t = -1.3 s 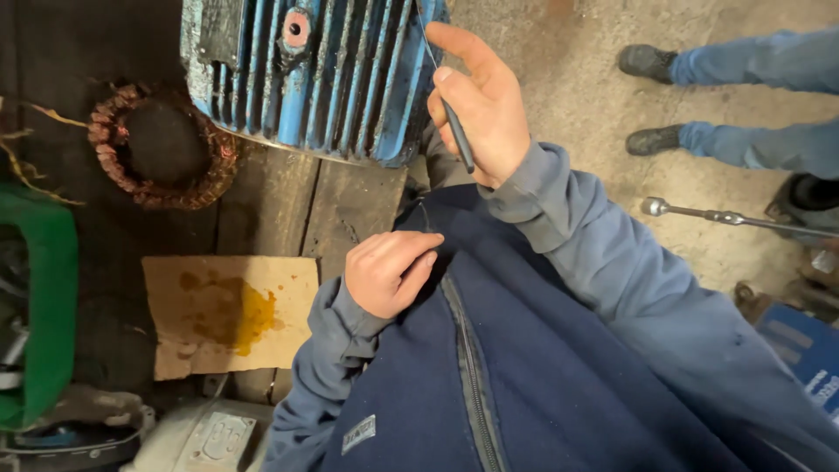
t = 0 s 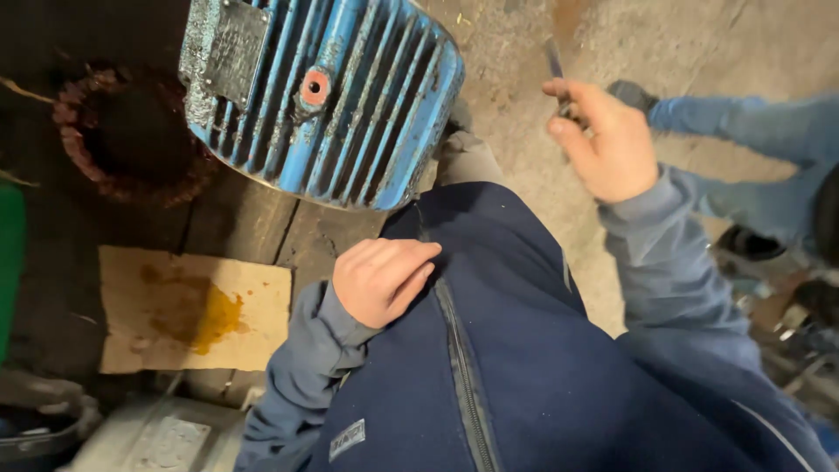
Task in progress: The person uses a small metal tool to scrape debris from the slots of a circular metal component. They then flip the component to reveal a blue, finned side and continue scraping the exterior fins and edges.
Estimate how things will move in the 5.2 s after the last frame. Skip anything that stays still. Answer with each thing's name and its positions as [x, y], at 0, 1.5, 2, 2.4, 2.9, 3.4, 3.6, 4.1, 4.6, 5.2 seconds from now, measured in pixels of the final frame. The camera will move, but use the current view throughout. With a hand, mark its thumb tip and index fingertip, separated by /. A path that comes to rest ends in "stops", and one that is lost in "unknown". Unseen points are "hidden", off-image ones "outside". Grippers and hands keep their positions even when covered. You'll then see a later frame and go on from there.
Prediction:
small knife with black handle: [562, 94] outside outside outside outside outside outside outside outside outside
left hand: [430, 266]/[434, 250] outside outside outside outside outside outside outside outside outside
right hand: [553, 121]/[563, 86] outside outside outside outside outside outside outside outside outside

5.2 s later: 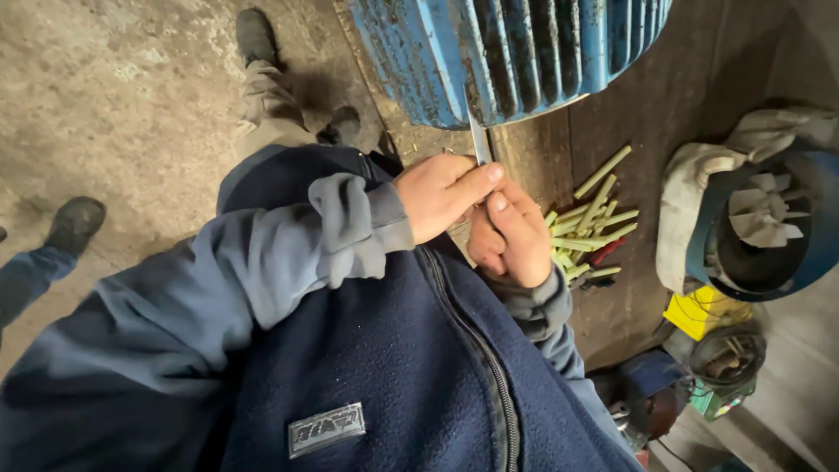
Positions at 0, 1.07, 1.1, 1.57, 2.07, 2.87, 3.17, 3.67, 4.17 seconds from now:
small knife with black handle: [485, 164] [471, 155] [472, 159] [455, 213] [448, 212] [437, 167] [342, 60] [320, 18] outside
left hand: [497, 172]/[480, 200] [482, 169]/[495, 180] [476, 176]/[489, 186] [248, 184]/[256, 148] unknown
right hand: [501, 193]/[474, 194] [470, 193]/[476, 161] [469, 198]/[472, 165] [447, 233]/[453, 207] [440, 224]/[449, 194] [429, 218]/[451, 176] [305, 108]/[355, 56] [249, 39]/[327, 14] outside

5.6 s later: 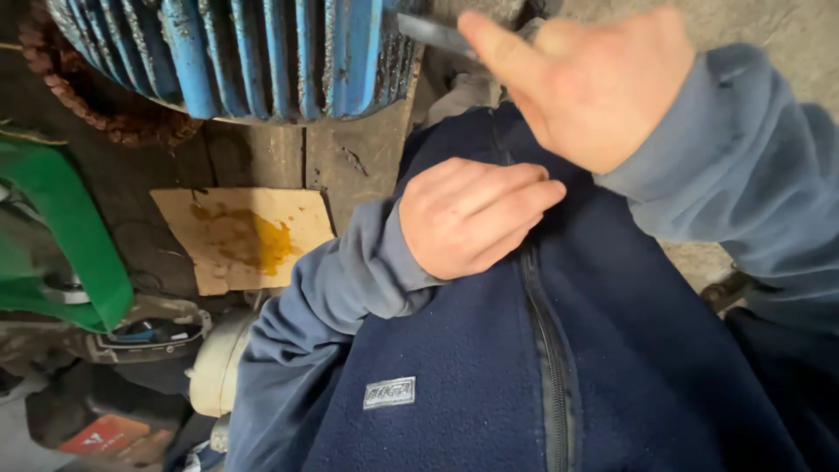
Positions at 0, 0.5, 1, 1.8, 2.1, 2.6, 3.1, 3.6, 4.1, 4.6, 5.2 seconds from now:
small knife with black handle: [469, 46] [462, 81] [456, 116] [482, 51] [479, 72] [400, 141] [312, 324] [327, 281] [469, 159] [476, 35] [475, 14]
left hand: [532, 206]/[555, 178] [465, 129]/[462, 54] [468, 156]/[448, 89] [505, 110]/[474, 22] [511, 119]/[475, 38] [438, 181]/[396, 122] [299, 339]/[270, 327] [287, 302]/[284, 290] [340, 204]/[340, 193] [353, 172]/[350, 150] [422, 153]/[421, 126]
right hand: [524, 72]/[477, 22] [510, 104]/[477, 74] [491, 137]/[464, 108] [510, 75]/[515, 43] [506, 94]/[503, 62] [438, 171]/[404, 138] [326, 325]/[325, 309] [354, 281]/[342, 268] [482, 172]/[481, 156] [471, 44]/[511, 40] [448, 21]/[509, 16]

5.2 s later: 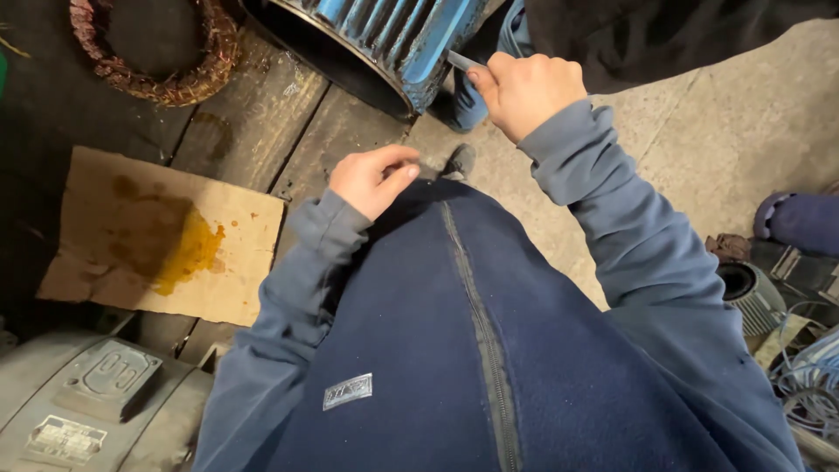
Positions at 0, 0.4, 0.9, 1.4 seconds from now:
small knife with black handle: [488, 73] [479, 78] [460, 105] [483, 63]
left hand: [414, 168]/[414, 154] [460, 83]/[490, 79] [439, 89]/[479, 74] [474, 55]/[513, 46]
right hand: [472, 70]/[504, 83] [468, 77]/[495, 87] [452, 104]/[479, 112] [487, 71]/[499, 80]

